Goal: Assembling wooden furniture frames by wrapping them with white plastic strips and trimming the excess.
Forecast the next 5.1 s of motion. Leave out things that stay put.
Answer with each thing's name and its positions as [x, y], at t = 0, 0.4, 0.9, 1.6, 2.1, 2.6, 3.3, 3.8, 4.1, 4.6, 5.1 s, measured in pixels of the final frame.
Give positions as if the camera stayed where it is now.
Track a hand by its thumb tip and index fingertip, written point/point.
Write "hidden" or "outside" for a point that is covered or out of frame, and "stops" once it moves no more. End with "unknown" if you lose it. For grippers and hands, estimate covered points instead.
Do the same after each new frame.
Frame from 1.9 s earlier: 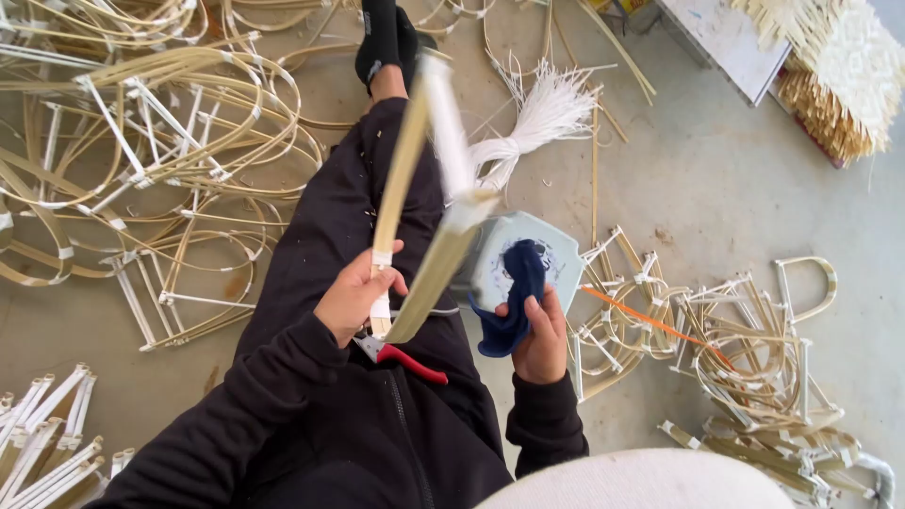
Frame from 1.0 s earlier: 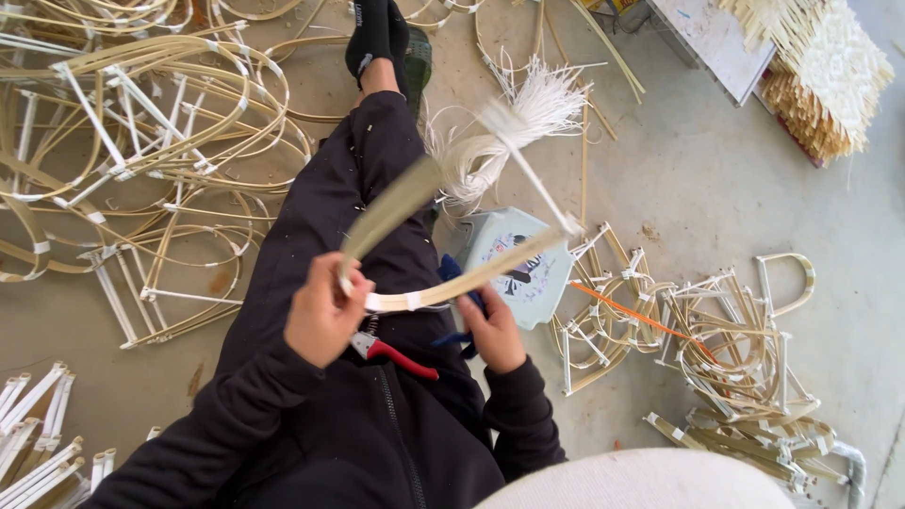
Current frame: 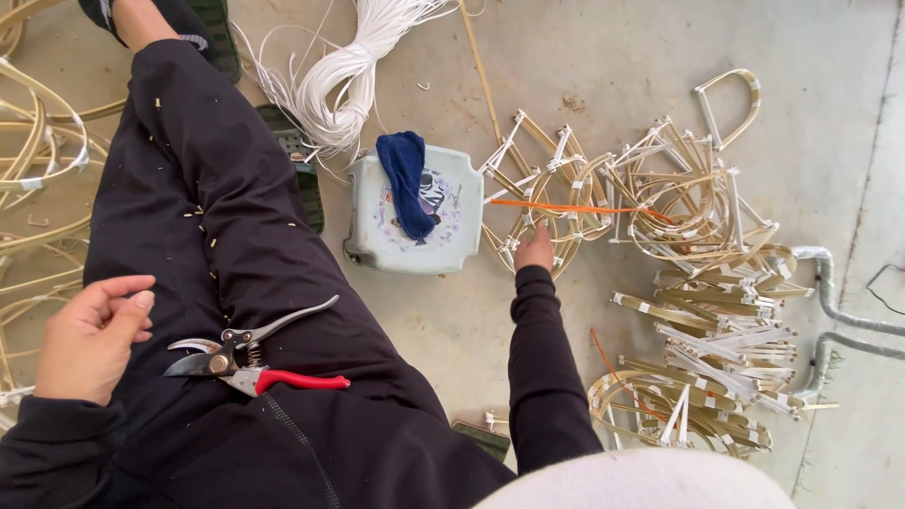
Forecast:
D-shaped bamboo frame with white wrapped crossbars: [529, 238] [501, 280] [385, 293] [277, 393] [257, 437] [152, 416] outside outside outside outside outside
red-handled pruning shears: [252, 363] [252, 363] [252, 363] [252, 363] [252, 363] [252, 363] [374, 336] [334, 402] [329, 407] [325, 404] [317, 399]
left hand: [145, 297]/[150, 284] [179, 314]/[182, 299] [283, 307]/[291, 288] [194, 333]/[193, 298] [169, 320]/[198, 330] [22, 281]/[80, 282] [200, 375]/[234, 340] [231, 395]/[257, 378] [235, 402]/[260, 387] [238, 399]/[261, 387] [238, 391]/[264, 379]
right hand: [502, 259]/[507, 255] [507, 266]/[515, 264] [366, 407]/[350, 389] [380, 402]/[361, 392] [344, 496]/[347, 477] [304, 398]/[294, 319] [397, 382]/[384, 371] [376, 462]/[341, 382] [374, 463]/[334, 382] [367, 461]/[330, 376] [354, 442]/[324, 392]

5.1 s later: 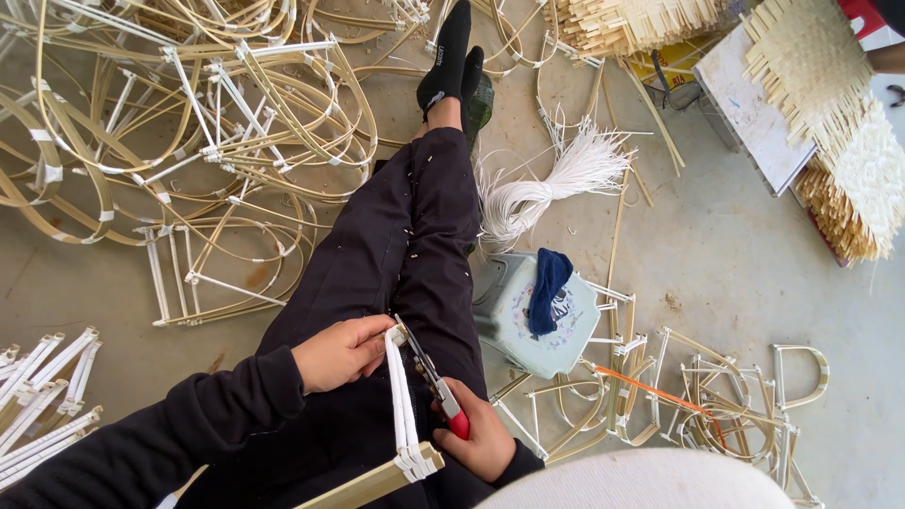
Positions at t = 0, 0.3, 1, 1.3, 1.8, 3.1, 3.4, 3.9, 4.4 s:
D-shaped bamboo frame with white wrapped crossbars: [346, 438] [346, 438] [394, 319] [379, 386] [317, 405] [297, 416] [283, 409] [347, 453] [354, 468]
red-handled pruning shears: [436, 382] [436, 382] [533, 304] [522, 304] [463, 312] [413, 348] [423, 346] [455, 389] [448, 393]
left hand: [388, 342]/[406, 346] [389, 343]/[405, 346] [375, 252]/[385, 207] [377, 374]/[432, 331] [395, 300]/[397, 318] [389, 308]/[407, 321] [387, 328]/[394, 336] [399, 343]/[417, 348] [402, 356]/[409, 366]
right hand: [439, 437]/[434, 383] [438, 430]/[433, 382] [475, 336]/[491, 306] [473, 348]/[483, 313] [452, 369]/[474, 305] [400, 393]/[436, 315] [444, 378]/[456, 338] [462, 461]/[447, 398] [448, 454]/[447, 375]

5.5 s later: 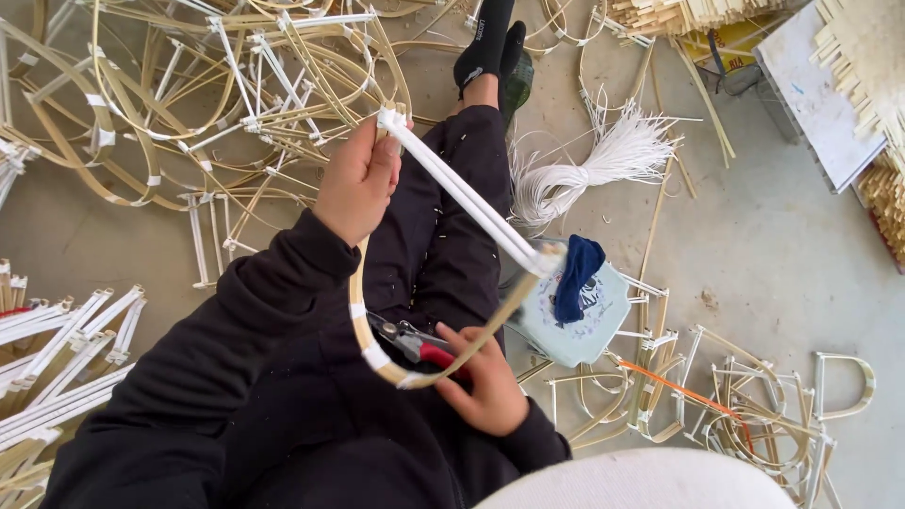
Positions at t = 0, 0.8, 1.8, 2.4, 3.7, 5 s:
D-shaped bamboo frame with white wrapped crossbars: [431, 262] [551, 326] hidden hidden hidden hidden
D-shaped bamboo frame with white wrapped crossbars: hidden hidden [563, 374] [564, 373] [469, 262] [487, 276]
left hand: [393, 139]/[412, 126] [432, 321]/[449, 276] [382, 259]/[389, 247] [391, 270]/[396, 256] [400, 288]/[419, 272] [410, 312]/[426, 302]
right hand: [441, 386]/[443, 328] [507, 329]/[504, 307] [551, 388]/[551, 381] [516, 371]/[518, 370] [503, 377]/[499, 343] [588, 291]/[594, 274]

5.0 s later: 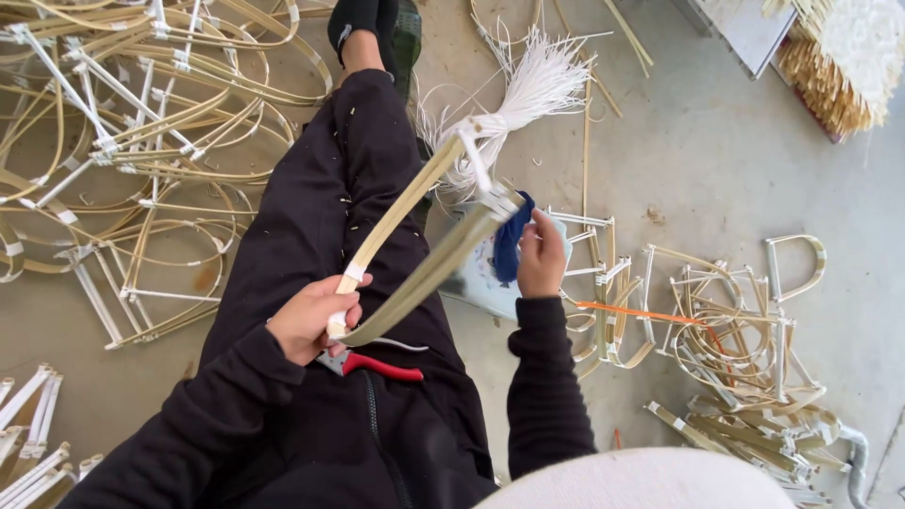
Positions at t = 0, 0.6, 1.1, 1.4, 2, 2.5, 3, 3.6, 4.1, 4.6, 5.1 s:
D-shaped bamboo frame with white wrapped crossbars: [424, 240] [417, 239] [435, 266] [439, 272] [436, 235] [468, 293] [461, 291] [431, 244] [427, 273] [431, 268] [376, 349]
dark blue cloth: [512, 238] [507, 277] [479, 285] [461, 291] [420, 302] [433, 288] [428, 303] [422, 322] [464, 278] stops
left hand: [353, 297]/[369, 282] [368, 312]/[388, 299] [361, 335]/[389, 300] [360, 342]/[390, 307] [326, 269]/[323, 232] [332, 310]/[369, 301] [364, 347]/[391, 309] [366, 324]/[387, 300] [375, 323]/[396, 312] [376, 326]/[400, 299] [376, 338]/[405, 305]
right hand: [529, 231]/[532, 213] [521, 260]/[515, 254] [413, 284]/[398, 267] [445, 265]/[441, 240] [423, 340]/[419, 273] [444, 283]/[431, 270] [457, 270]/[454, 247] [412, 333]/[408, 316] [447, 282]/[451, 266] [413, 319]/[406, 296] [443, 285]/[462, 255]

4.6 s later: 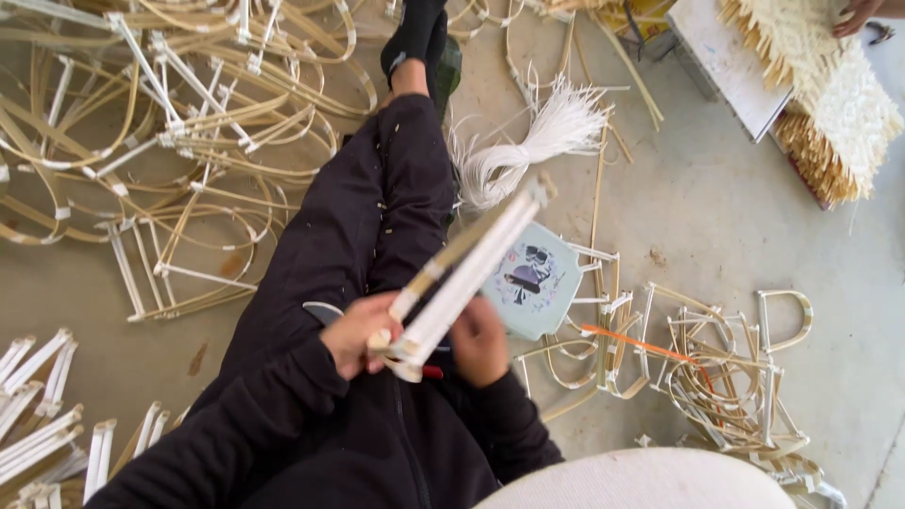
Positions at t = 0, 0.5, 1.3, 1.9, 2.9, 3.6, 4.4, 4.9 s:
D-shaped bamboo frame with white wrapped crossbars: [455, 283] [396, 355] [394, 292] [403, 292] [395, 301] [404, 289] hidden hidden
D-shaped bamboo frame with white wrapped crossbars: hidden hidden hidden hidden hidden hidden [627, 294] [601, 319]
dark blue cloth: [481, 297] [482, 296] [530, 277] stops
left hand: [398, 332]/[422, 310] [398, 343]/[427, 316] [358, 305]/[369, 327] [337, 216]/[320, 164] [308, 216]/[288, 146] [326, 211]/[337, 230] [295, 188]/[301, 193] [296, 221]/[299, 222]
right hand: [435, 329]/[432, 305] [469, 299]/[489, 272] [475, 321]/[505, 254] [457, 309]/[455, 291] [453, 360]/[465, 312] [479, 288]/[445, 292] [545, 337]/[560, 334] [570, 333]/[591, 327]

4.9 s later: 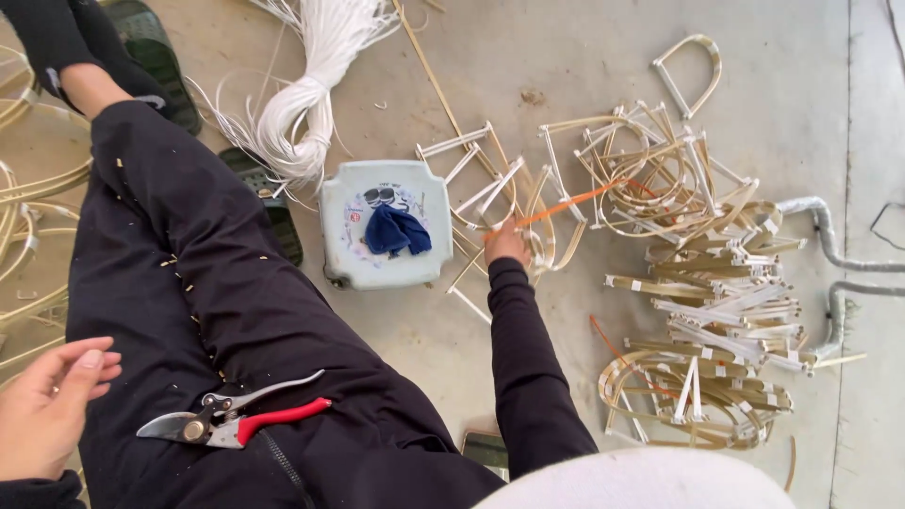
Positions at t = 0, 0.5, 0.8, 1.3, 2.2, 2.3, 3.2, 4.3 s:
D-shaped bamboo frame with white wrapped crossbars: [506, 212] [432, 289] [299, 315] [233, 441] [230, 421] [233, 417] [266, 416] [344, 215]
dark blue cloth: [396, 230] [396, 230] [396, 230] [396, 230] [396, 230] [396, 230] [396, 230] [421, 260]
left hand: [93, 357]/[106, 348] [282, 358]/[252, 298] [199, 343]/[204, 307] [157, 352]/[186, 331] [71, 383]/[122, 349] [79, 385]/[120, 356] outside/[115, 507] [321, 304]/[314, 305]
right hand: [488, 241]/[503, 224] [539, 291]/[508, 277] [432, 299]/[405, 311] [322, 481]/[301, 468] [364, 396]/[324, 378] [362, 379]/[335, 359] [385, 321]/[356, 292] [417, 252]/[422, 233]

